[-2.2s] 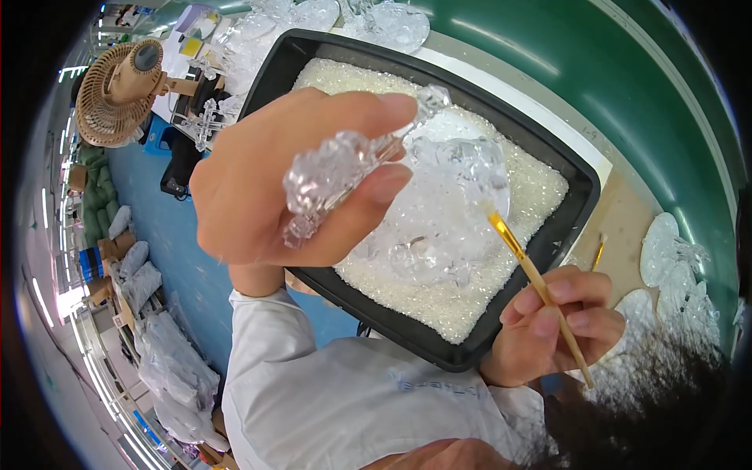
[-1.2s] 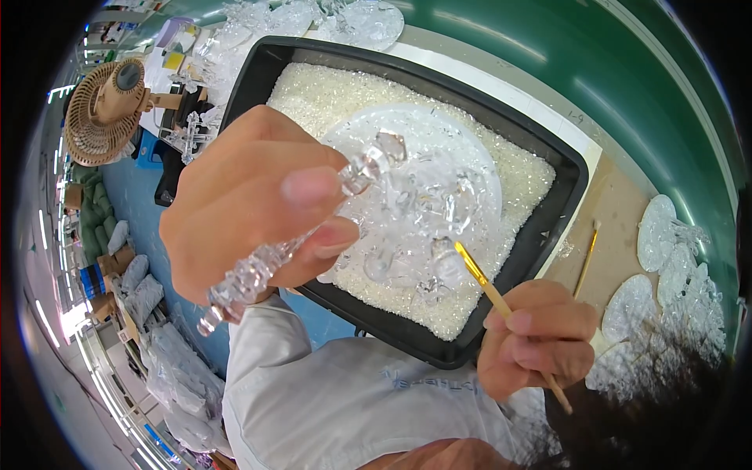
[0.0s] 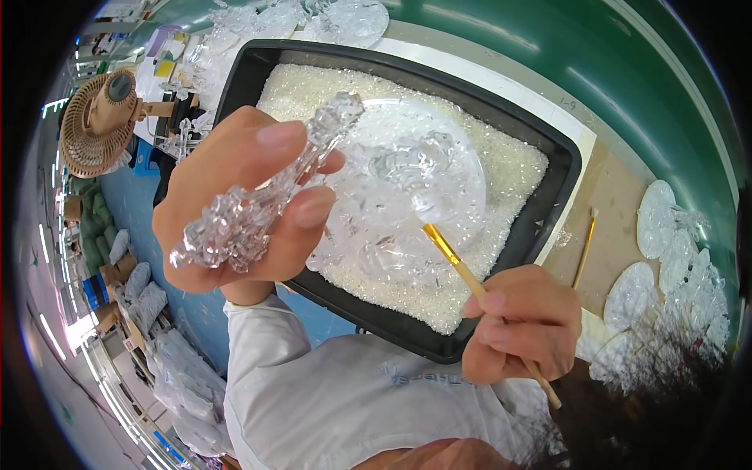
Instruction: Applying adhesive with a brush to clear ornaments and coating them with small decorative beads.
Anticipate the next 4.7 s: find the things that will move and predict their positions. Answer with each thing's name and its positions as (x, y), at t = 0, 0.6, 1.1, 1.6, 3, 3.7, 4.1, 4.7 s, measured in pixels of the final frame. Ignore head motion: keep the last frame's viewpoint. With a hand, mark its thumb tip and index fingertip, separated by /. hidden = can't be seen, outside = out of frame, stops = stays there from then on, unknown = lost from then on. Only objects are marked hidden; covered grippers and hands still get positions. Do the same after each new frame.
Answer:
small wooden brush with gold ferrule: (488, 303) (522, 331) (552, 318) (536, 302) (555, 295) (505, 285) (492, 270) (501, 286)
clear ornament with round base: (376, 192) (413, 173) outside (478, 1) (600, 33) stops
clear ornament with round base: (350, 20) (350, 20) (350, 20) (350, 20) (393, 129) (418, 185) (421, 200) (434, 203)
left hand: (320, 188)/(273, 136) (300, 131)/(192, 69) outside outside (326, 79)/(304, 32) (362, 161)/(354, 103) (369, 173)/(371, 118) (355, 172)/(355, 130)
right hand: (468, 335)/(491, 330) (509, 372)/(521, 361) (541, 345)/(544, 334) (530, 299)/(534, 311) (557, 323)/(569, 322) (485, 284)/(505, 295) (471, 257)/(487, 261) (486, 286)/(509, 290)

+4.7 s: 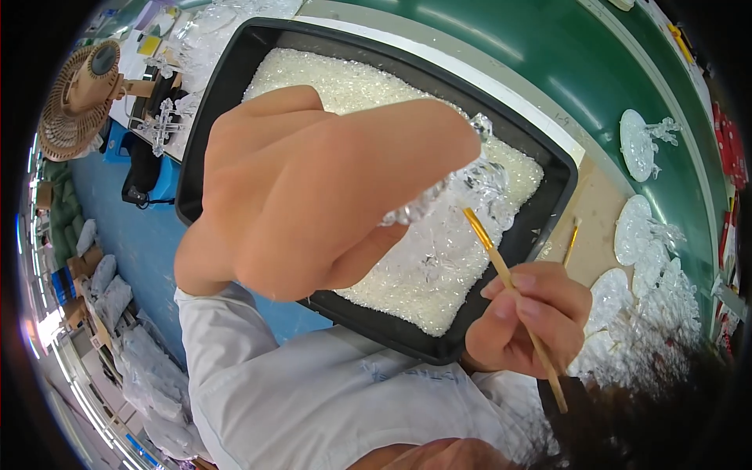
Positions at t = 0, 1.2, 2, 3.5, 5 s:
small wooden brush with gold ferrule: (515, 294) (509, 307) (507, 320) (434, 321) (541, 309)
clear ornament with round base: (444, 209) (430, 191) (406, 158) (444, 159) (392, 164)
left hand: (385, 176)/(410, 133) (386, 173)/(401, 110) (381, 95)/(378, 11) (401, 104)/(412, 24) (345, 130)/(331, 46)
right hand: (497, 293)/(525, 298) (482, 312)/(510, 309) (452, 318)/(476, 324) (424, 308)/(417, 320) (536, 332)/(560, 333)

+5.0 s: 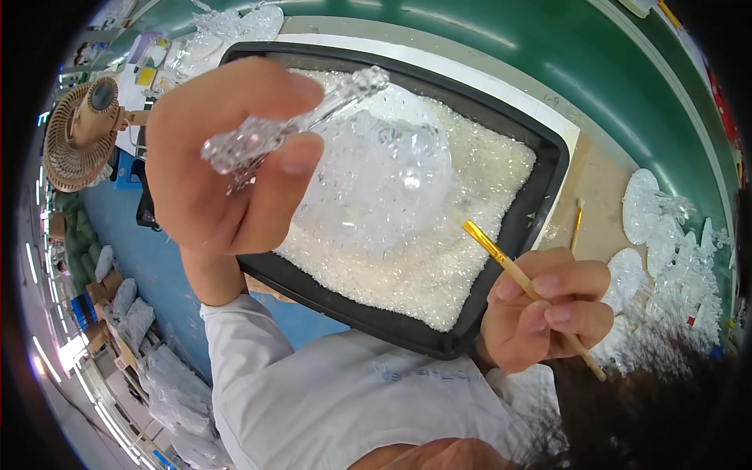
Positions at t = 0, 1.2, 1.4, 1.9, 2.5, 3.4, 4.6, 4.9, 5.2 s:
small wooden brush with gold ferrule: (531, 291) (532, 305) (527, 295) (505, 299) (514, 310) (491, 308) (474, 305) (544, 304) (513, 304)
clear ornament with round base: (364, 162) (347, 195) (356, 221) (346, 239) (354, 242) (363, 255) (362, 271) (380, 225) (328, 116)
left hand: (303, 137)/(267, 71) (291, 265)/(222, 282) (285, 308)/(220, 344) (261, 338)/(213, 390) (271, 326)/(240, 351) (307, 299)/(321, 410) (323, 303)/(363, 380) (332, 311)/(315, 266) (277, 60)/(269, 29)
right hand: (528, 317)/(554, 316) (520, 339)/(555, 322) (524, 325)/(561, 312) (478, 325)/(519, 310) (477, 341)/(516, 334) (453, 356)/(500, 350) (446, 343)/(477, 336) (515, 355)/(544, 346) (504, 330)/(544, 347)

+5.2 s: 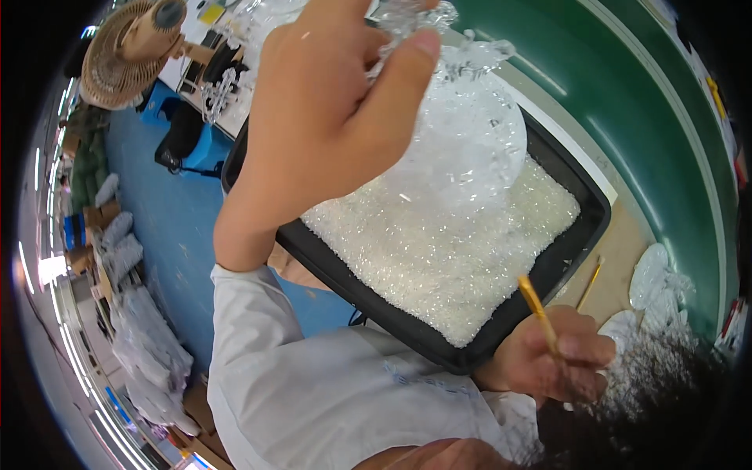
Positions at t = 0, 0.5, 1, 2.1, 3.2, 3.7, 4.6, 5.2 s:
small wooden brush with gold ferrule: (550, 335) (483, 311) (488, 312) (531, 361) (553, 356) (566, 342) (559, 314) (579, 322)
clear ornament with round base: (452, 123) (515, 182) (504, 173) (448, 177) (523, 115) (630, 60) (656, 119) (656, 119)
clear ornament with round base: outside outside outside outside outside outside outside (555, 153)
left hand: (425, 48)/(421, 13) (436, 103)/(458, 53) (429, 97)/(458, 46) (410, 184)/(454, 192) (428, 26)/outside outside outside (483, 87)/(494, 61)
right hand: (537, 356)/(569, 376) (465, 318)/(476, 328) (477, 306)/(492, 313) (494, 403)/(523, 394) (505, 380)/(538, 383) (555, 341)/(561, 338) (554, 303)/(570, 303) (574, 333)/(582, 326)

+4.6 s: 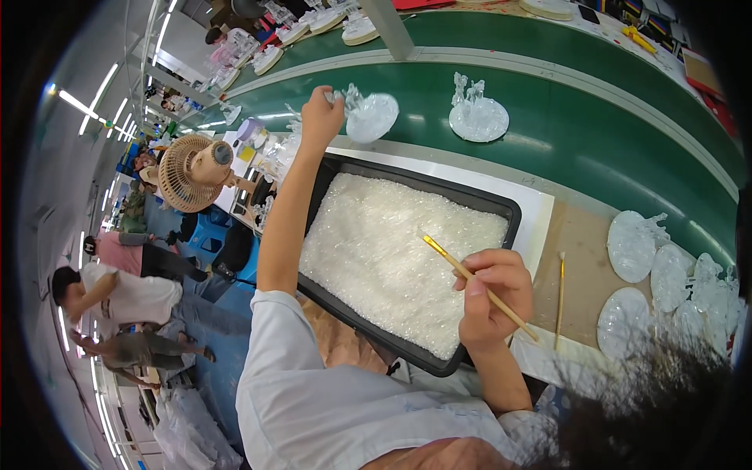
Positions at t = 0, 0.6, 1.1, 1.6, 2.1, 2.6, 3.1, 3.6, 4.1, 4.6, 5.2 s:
small wooden brush with gold ferrule: (477, 284) (491, 281) (447, 279) (453, 291) (449, 294) (438, 301) (441, 306) (451, 301) (449, 303) (451, 286) (447, 286)
clear ornament with round base: (367, 115) (396, 184) (424, 226) (429, 236) (426, 237) (428, 240) (431, 240) (434, 241) (425, 242) (417, 249) (417, 250)
left hand: (341, 99)/(330, 88) (372, 175)/(365, 162) (376, 212)/(380, 196) (367, 236)/(386, 202) (369, 230)/(383, 197) (374, 228)/(387, 196) (373, 224)/(383, 192) (359, 231)/(362, 202) (360, 226)/(360, 197) (377, 227)/(378, 198) (379, 221)/(376, 194)
right hand: (471, 278)/(479, 272) (486, 288)/(499, 285) (440, 283)/(458, 278) (440, 289)/(452, 289) (435, 297)/(436, 289) (429, 308)/(429, 295) (430, 309)/(433, 297) (434, 310)/(435, 296) (435, 314)/(434, 301) (441, 303)/(444, 289) (441, 289)/(437, 279)

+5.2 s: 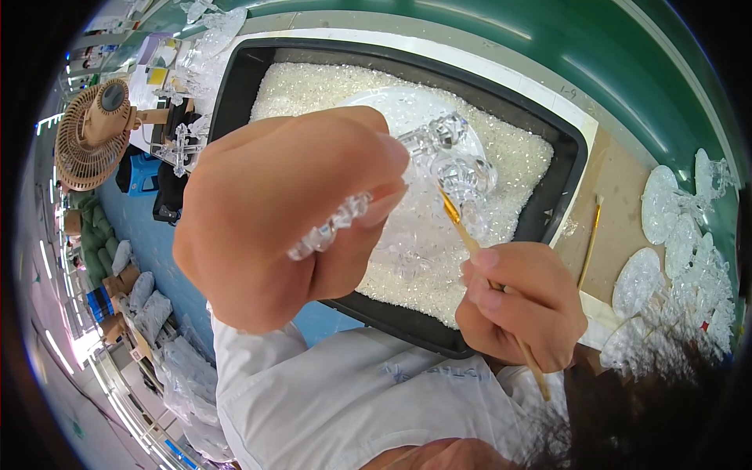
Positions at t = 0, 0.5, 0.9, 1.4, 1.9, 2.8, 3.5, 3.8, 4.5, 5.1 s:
small wooden brush with gold ferrule: (493, 280) (487, 287) (483, 277) (539, 284) (538, 282) (520, 367) (508, 339) (493, 333) (472, 305) (489, 304)
clear ornament with round base: (417, 182) (421, 187) (421, 190) (411, 201) (414, 207) (385, 170) (384, 170) (381, 173) (401, 178) (397, 170)
left hand: (375, 178)/(378, 124) (394, 170)/(393, 114) (387, 169)/(372, 113) (389, 169)/(352, 114) (391, 180)/(372, 132) (326, 302)/(285, 280) (321, 233)/(271, 186) (305, 204)/(254, 155) (204, 177)/(171, 143) (308, 156)/(242, 113)
right hand: (474, 269)/(486, 281) (462, 267)/(479, 280) (462, 257)/(478, 270) (516, 301)/(552, 308) (514, 272)/(530, 280) (448, 320)/(475, 320) (463, 306)/(477, 312) (462, 312)/(478, 320) (457, 307)/(475, 316) (472, 314)/(493, 321)

